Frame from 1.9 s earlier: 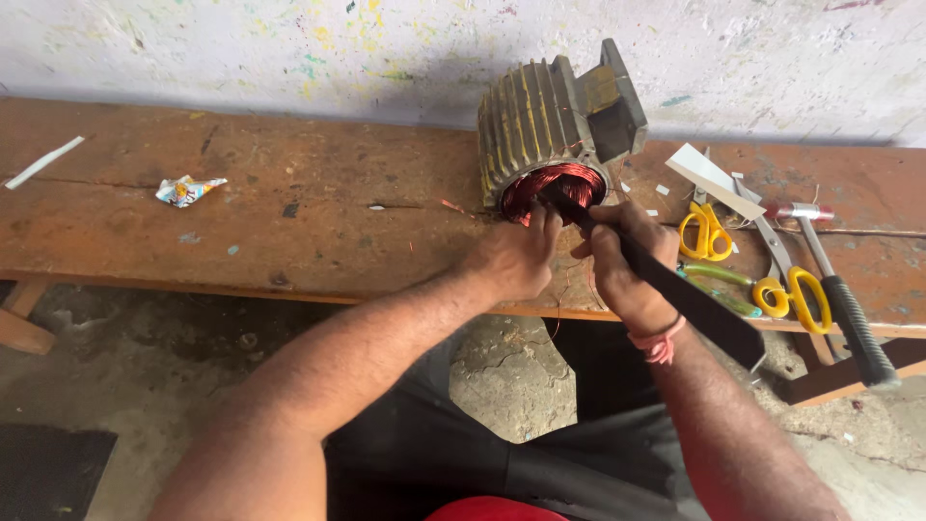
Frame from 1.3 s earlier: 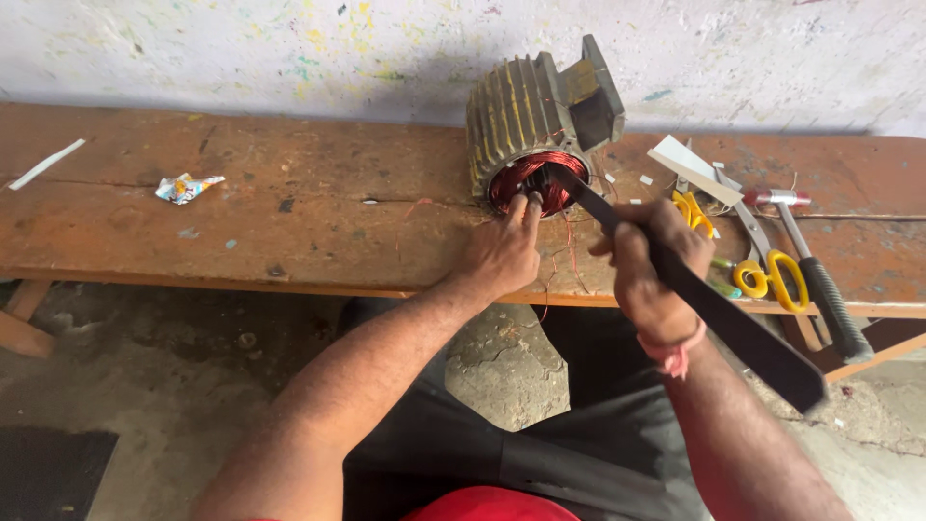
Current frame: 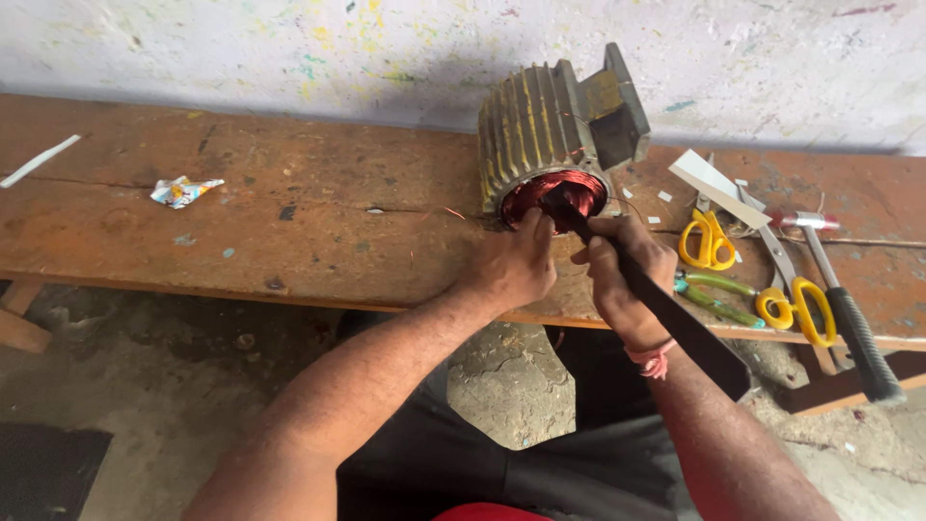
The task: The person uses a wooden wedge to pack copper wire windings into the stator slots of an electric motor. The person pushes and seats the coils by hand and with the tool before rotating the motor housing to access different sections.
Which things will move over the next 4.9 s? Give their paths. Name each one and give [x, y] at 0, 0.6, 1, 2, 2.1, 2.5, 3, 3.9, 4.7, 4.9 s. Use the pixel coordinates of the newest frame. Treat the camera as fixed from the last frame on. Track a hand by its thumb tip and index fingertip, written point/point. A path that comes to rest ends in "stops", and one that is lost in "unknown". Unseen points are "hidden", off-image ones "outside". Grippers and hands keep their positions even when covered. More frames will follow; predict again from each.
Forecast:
long dark flat wedge tool: [645, 291] [669, 287] [662, 311] [643, 322] [661, 317] [679, 326] [672, 313] [662, 286] [659, 303] [621, 285]
left hand: [535, 255]/[537, 224] [549, 257]/[543, 211] [548, 252]/[539, 214] [550, 259]/[535, 209] [553, 255]/[539, 210] [549, 258]/[537, 222] [542, 254]/[538, 197] [532, 249]/[535, 209] stops
right hand: [601, 238]/[595, 224] [620, 235]/[604, 223] [621, 270]/[607, 254] [588, 281]/[572, 268] [588, 277]/[572, 252] [637, 274]/[626, 260] [623, 263]/[614, 248] [612, 236]/[603, 227] [619, 250]/[603, 239] [589, 227]/[579, 216]

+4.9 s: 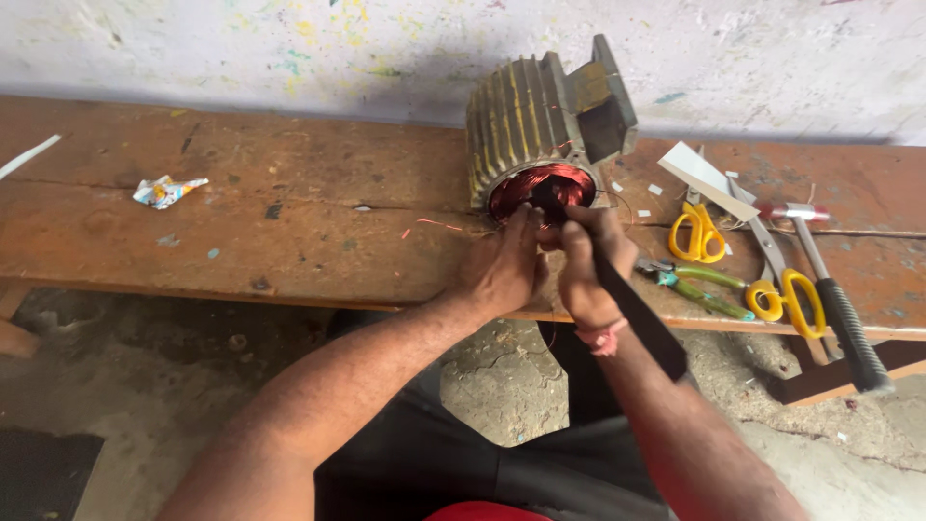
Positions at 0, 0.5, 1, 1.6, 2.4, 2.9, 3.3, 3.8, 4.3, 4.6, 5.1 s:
long dark flat wedge tool: [611, 279] [624, 289] [666, 303] [687, 306] [622, 322] [575, 343] [571, 349] [633, 342] [621, 307] [606, 295] [582, 269]
left hand: [536, 260]/[529, 208] [534, 245]/[526, 232] [540, 257]/[515, 190] [530, 257]/[517, 200] [537, 258]/[525, 196] [539, 254]/[517, 202] [539, 250]/[519, 200] [536, 256]/[522, 191] [531, 248]/[523, 198] [532, 246]/[517, 198] [534, 243]/[526, 215]
right hand: [578, 222]/[568, 211] [590, 245]/[580, 233] [613, 262]/[602, 250] [639, 255]/[622, 240] [576, 264]/[570, 253] [550, 300]/[538, 268] [551, 311]/[541, 273] [602, 288]/[592, 281] [583, 258]/[582, 249] [573, 249]/[572, 240] [554, 209]/[553, 203]

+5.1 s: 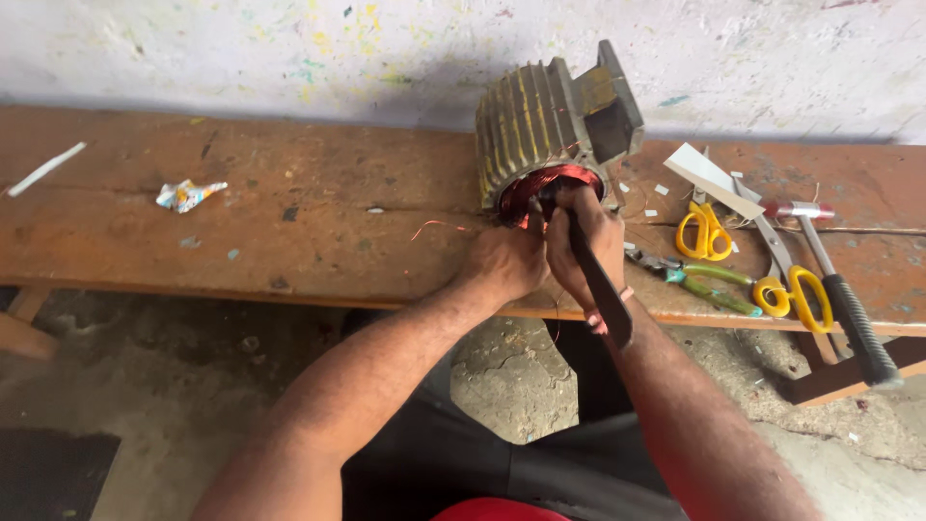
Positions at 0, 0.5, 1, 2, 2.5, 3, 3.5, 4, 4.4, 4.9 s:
long dark flat wedge tool: [590, 263] [619, 305] [642, 285] [650, 315] [661, 299] [595, 262] [614, 325] [633, 291] [636, 291] [640, 311]
left hand: [544, 242]/[535, 216] [534, 242]/[530, 209] [542, 246]/[530, 200] [552, 255]/[530, 189] [532, 237]/[538, 194] [543, 240]/[533, 217] [535, 254]/[529, 191] [531, 242]/[533, 199] [533, 252]/[530, 210] [540, 256]/[529, 190]
right hand: [562, 206]/[561, 200] [594, 251]/[591, 239] [599, 238]/[589, 231] [615, 267]/[604, 258] [631, 249]/[619, 245] [563, 213]/[560, 200] [584, 282]/[580, 269] [595, 239]/[591, 231] [602, 244]/[591, 235] [602, 264]/[595, 256]

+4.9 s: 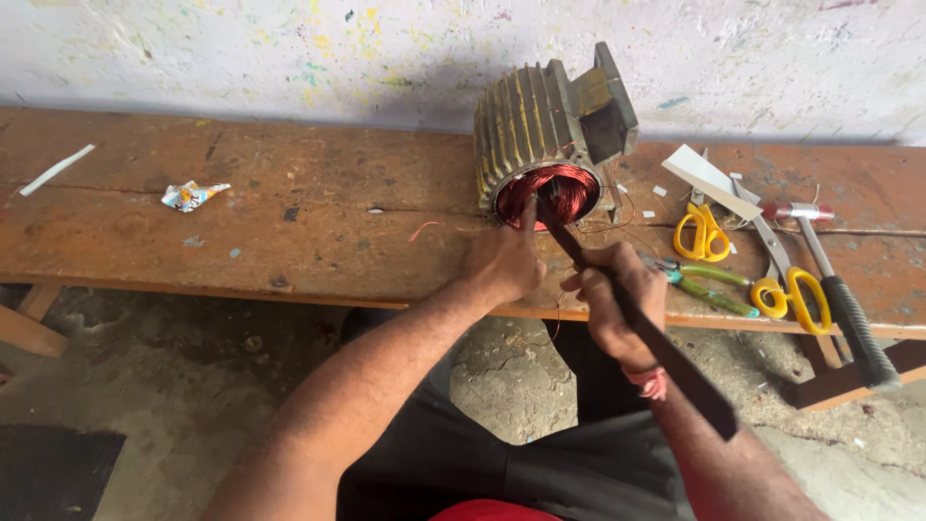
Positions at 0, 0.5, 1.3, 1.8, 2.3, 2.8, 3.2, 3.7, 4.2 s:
grey finned motor stator with copper windings: [547, 139] [549, 145] [544, 147] [542, 144] [548, 143] [556, 144] [554, 152] [550, 143] [486, 156]
long dark flat wedge tool: [632, 316] [662, 325] [629, 297] [606, 306] [769, 278] [692, 245] stops
left hand: [534, 260]/[523, 193] [520, 250]/[529, 203] [520, 254]/[524, 206] [525, 261]/[517, 203] [539, 267]/[523, 203] [489, 86]/[475, 72] [536, 72]/[518, 71] [501, 71]/[485, 93] [434, 181]/[427, 175]
right hand: [594, 269]/[588, 261] [614, 269]/[602, 265] [596, 250]/[586, 240] [581, 234]/[572, 233] [783, 229]/[779, 230] [702, 238]/[682, 216] [615, 331]/[625, 288] [488, 239]/[554, 195] [536, 159]/[582, 140]

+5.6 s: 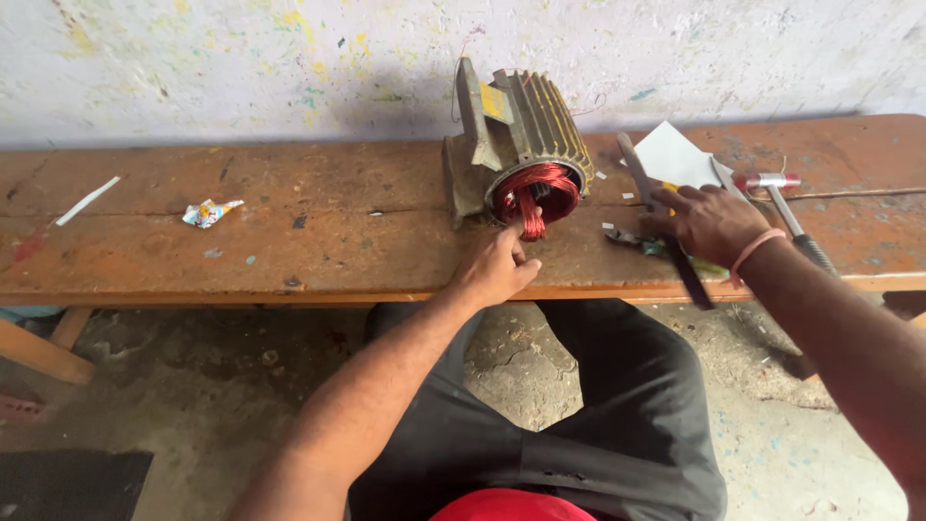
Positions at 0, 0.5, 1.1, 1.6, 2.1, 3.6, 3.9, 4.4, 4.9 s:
long dark flat wedge tool: [663, 220] [757, 315] [601, 281] [591, 254] [590, 304] [586, 261] [580, 259] [587, 309] [615, 306]
left hand: [537, 264]/[529, 234] [556, 241]/[532, 221] [551, 238]/[536, 222] [547, 243]/[530, 209] [543, 253]/[544, 196] [545, 243]/[530, 197] [548, 247]/[533, 202] [542, 252]/[539, 204] [546, 255]/[527, 221]
right hand: [673, 230]/[638, 225] [701, 272]/[719, 265] [568, 247]/[574, 232] [558, 209]/[558, 195] [568, 270]/[562, 249] [551, 209]/[550, 192] [543, 209]/[540, 191] [557, 246]/[551, 223] [569, 254]/[562, 236]

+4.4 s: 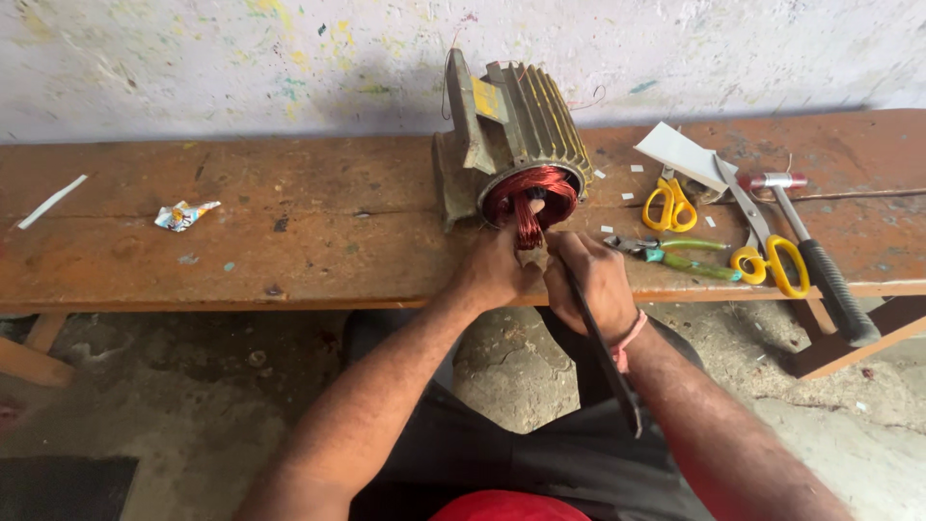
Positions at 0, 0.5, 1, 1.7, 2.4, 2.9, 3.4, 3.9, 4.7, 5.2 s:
long dark flat wedge tool: [593, 330] [622, 328] [590, 279] [621, 319] [594, 278] [625, 324] [584, 280] [564, 276] [615, 305] [587, 271]
left hand: [542, 261]/[539, 210] [546, 263]/[526, 226] [544, 273]/[536, 237] [547, 262]/[531, 239] [554, 226]/[544, 233] [549, 245]/[538, 240] [533, 260]/[520, 239] [541, 253]/[531, 219] [542, 258]/[530, 248] [545, 261]/[538, 244]
right hand: [559, 258]/[553, 234] [572, 267]/[565, 248] [554, 217]/[551, 202] [586, 263]/[580, 245] [548, 222]/[548, 210] [568, 257]/[559, 241] [545, 212]/[545, 192] [539, 224]/[548, 211] [575, 241]/[573, 222] [546, 211]/[543, 194]

